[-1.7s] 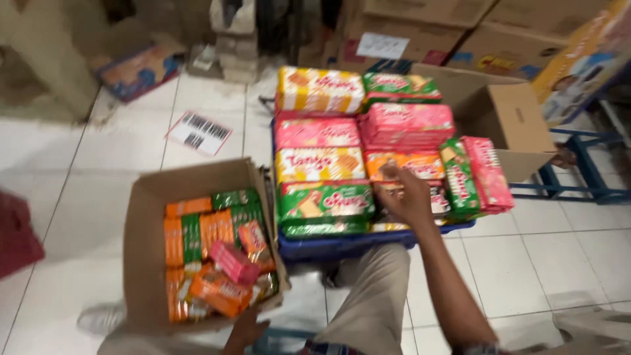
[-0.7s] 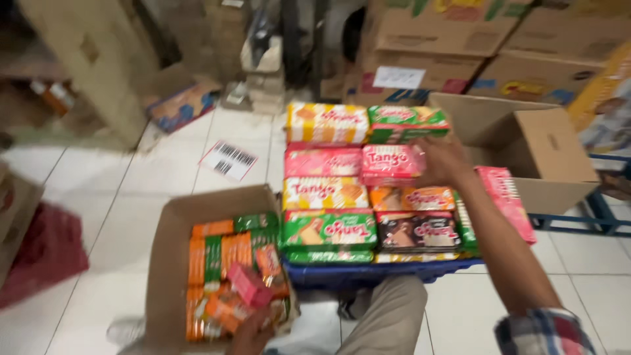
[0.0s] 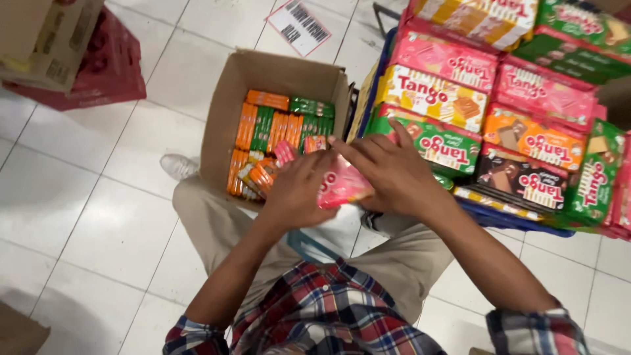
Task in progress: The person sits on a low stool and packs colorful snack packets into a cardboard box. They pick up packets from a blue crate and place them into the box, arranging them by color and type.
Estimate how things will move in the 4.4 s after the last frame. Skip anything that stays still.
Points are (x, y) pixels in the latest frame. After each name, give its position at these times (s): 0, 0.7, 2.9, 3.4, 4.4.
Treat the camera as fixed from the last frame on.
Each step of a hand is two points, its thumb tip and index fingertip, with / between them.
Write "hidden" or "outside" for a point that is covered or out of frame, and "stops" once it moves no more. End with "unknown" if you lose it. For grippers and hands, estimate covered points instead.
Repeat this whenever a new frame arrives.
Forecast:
pink Tango wafer bundle: (350, 177) (303, 166) (308, 141) stops
yellow Tango wafer bundle: (478, 17) (478, 17) outside (333, 169) (305, 174)
left hand: (339, 210)/(336, 156) (316, 177)/(294, 164) unknown
right hand: (363, 204)/(340, 142) (392, 245)/(403, 238) (464, 43)/outside (362, 191)/(309, 145) (388, 250)/(402, 235)

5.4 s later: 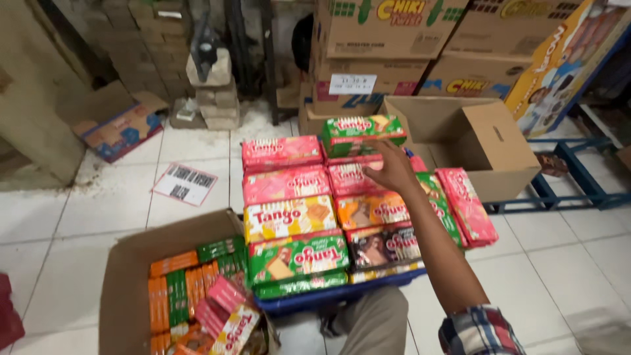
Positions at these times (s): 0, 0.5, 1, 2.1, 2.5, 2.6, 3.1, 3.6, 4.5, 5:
yellow Tango wafer bundle: (236, 330) (235, 335) (234, 339) (229, 349) stops
green Tango wafer bundle: (363, 135) (355, 137) (329, 179) (226, 335) (235, 331) (236, 330) (198, 348) (172, 313) (163, 339) (161, 338)
right hand: (367, 175)/(366, 148) (374, 157)/(356, 118) (356, 206)/(334, 142) outside outside outside outside outside outside (297, 335)/(300, 326)

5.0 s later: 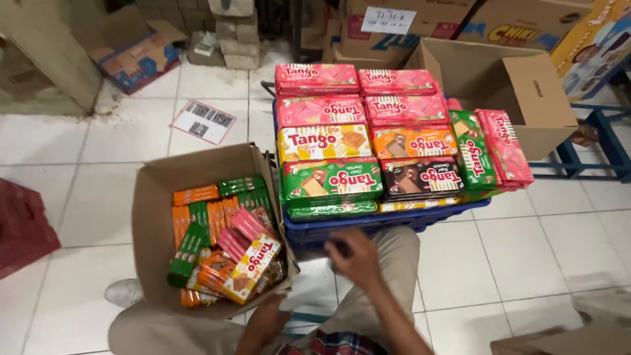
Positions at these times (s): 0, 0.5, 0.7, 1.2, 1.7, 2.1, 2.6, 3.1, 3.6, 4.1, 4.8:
yellow Tango wafer bundle: (251, 267) (251, 267) (251, 267) (251, 267) (251, 267) (251, 267) (251, 267) (251, 267) (244, 273) (251, 269) (231, 214)
green Tango wafer bundle: (331, 181) (331, 181) (331, 181) (334, 186) (314, 204) (255, 258) (204, 235) (214, 232) (210, 222) stops
left hand: (294, 317)/(291, 297) (279, 309)/(270, 296) (282, 309)/(272, 295) (281, 308)/(271, 297) (267, 292)/(252, 276) (258, 287)/(229, 252) (213, 240)/(185, 232) (220, 242)/(210, 241) (216, 260)/(210, 255) (214, 262)/(210, 256) (212, 255)/(205, 252)
right hand: (329, 249)/(333, 241) (330, 212)/(325, 174) (334, 212)/(325, 178) (340, 217)/(317, 169) (334, 232)/(305, 180) (265, 271)/(219, 252) (305, 309)/(300, 294) (307, 303)/(304, 296) (249, 265)/(250, 244) (251, 266)/(282, 241) (227, 221)/(244, 195)

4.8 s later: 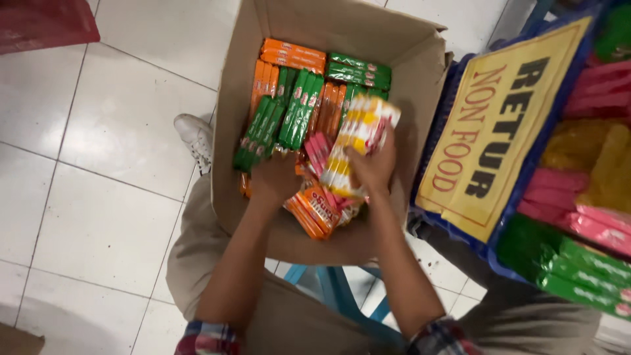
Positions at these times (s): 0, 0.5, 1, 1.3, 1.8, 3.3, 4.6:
yellow Tango wafer bundle: (359, 145) (353, 72) (358, 82) (366, 75) (367, 70) (364, 63) (364, 63)
green Tango wafer bundle: (301, 110) (301, 110) (301, 110) (301, 110) (301, 110) (283, 63) (296, 52)
left hand: (305, 181)/(294, 166) (285, 154)/(278, 136) (283, 142)/(264, 119) (289, 143)/(268, 126) (291, 142)/(268, 126) (284, 141)/(263, 117) (281, 144)/(264, 121)
right hand: (348, 153)/(387, 123) (343, 100)/(346, 54) (353, 110)/(365, 67) (357, 96)/(363, 67) (376, 91)/(355, 53) (317, 78)/(308, 41) (297, 75)/(266, 44)

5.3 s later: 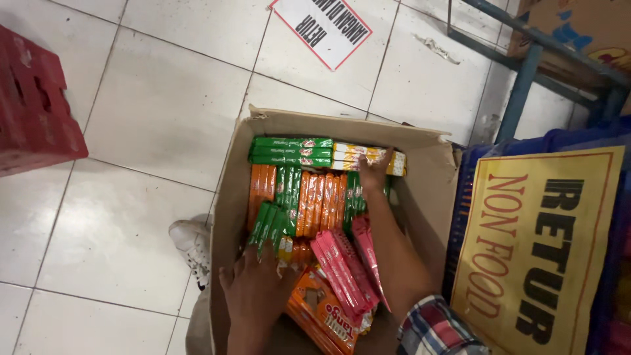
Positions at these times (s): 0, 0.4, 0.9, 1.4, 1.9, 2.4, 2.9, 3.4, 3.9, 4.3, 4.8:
pink Tango wafer bundle: (365, 247) (365, 247) (383, 268) (318, 212) (329, 208) (326, 207) (326, 207) (332, 207) (319, 208) (326, 201) (291, 198)
green Tango wafer bundle: (267, 229) (267, 229) (269, 236) (266, 240) (266, 240) (261, 217) (251, 201) (256, 208) stops
left hand: (294, 271)/(269, 244) (292, 270)/(266, 241) (279, 279)/(257, 251) (255, 275)/(229, 248) (247, 279)/(232, 262) (256, 278)/(232, 260) (262, 273)/(232, 258) (262, 276)/(231, 257) (261, 279)/(235, 266) stops
right hand: (362, 157)/(394, 149) (361, 187)/(370, 171) (365, 273)/(390, 234) (325, 228)/(334, 185) (296, 229)/(305, 197) (242, 238)/(275, 197) (243, 218)/(266, 191) (282, 218)/(295, 188) (328, 223)/(330, 197) (317, 225)/(357, 185) (276, 210)/(298, 187)

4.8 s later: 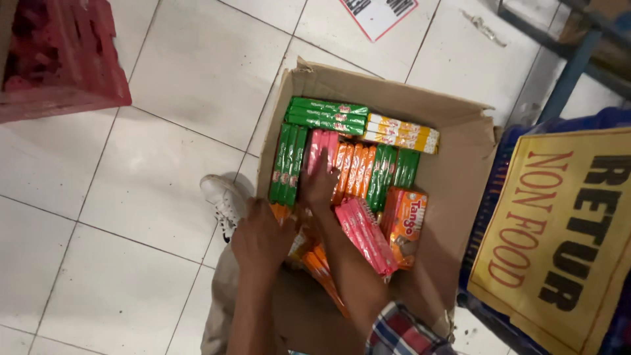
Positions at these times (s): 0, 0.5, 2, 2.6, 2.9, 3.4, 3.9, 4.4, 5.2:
pink Tango wafer bundle: (321, 158) (314, 170) stops
orange Tango wafer bundle: (321, 273) (340, 280) (373, 236) (354, 176) (344, 166) (339, 169) (341, 169) (341, 176) (342, 176)
left hand: (292, 224)/(266, 213) (304, 223)/(274, 194) (375, 248)/(357, 220) (314, 233)/(290, 199) (306, 238)/(285, 205) (315, 241)/(291, 206) (317, 238)/(292, 207) (317, 240)/(295, 209) (330, 239)/(306, 209)
right hand: (305, 170)/(328, 150) (326, 247)/(334, 220) (357, 240)/(377, 210) (335, 190)/(358, 181) (325, 180)/(355, 167) (316, 207)/(352, 182) (333, 217)/(349, 220) (321, 190)/(352, 173) (354, 266)/(371, 225)

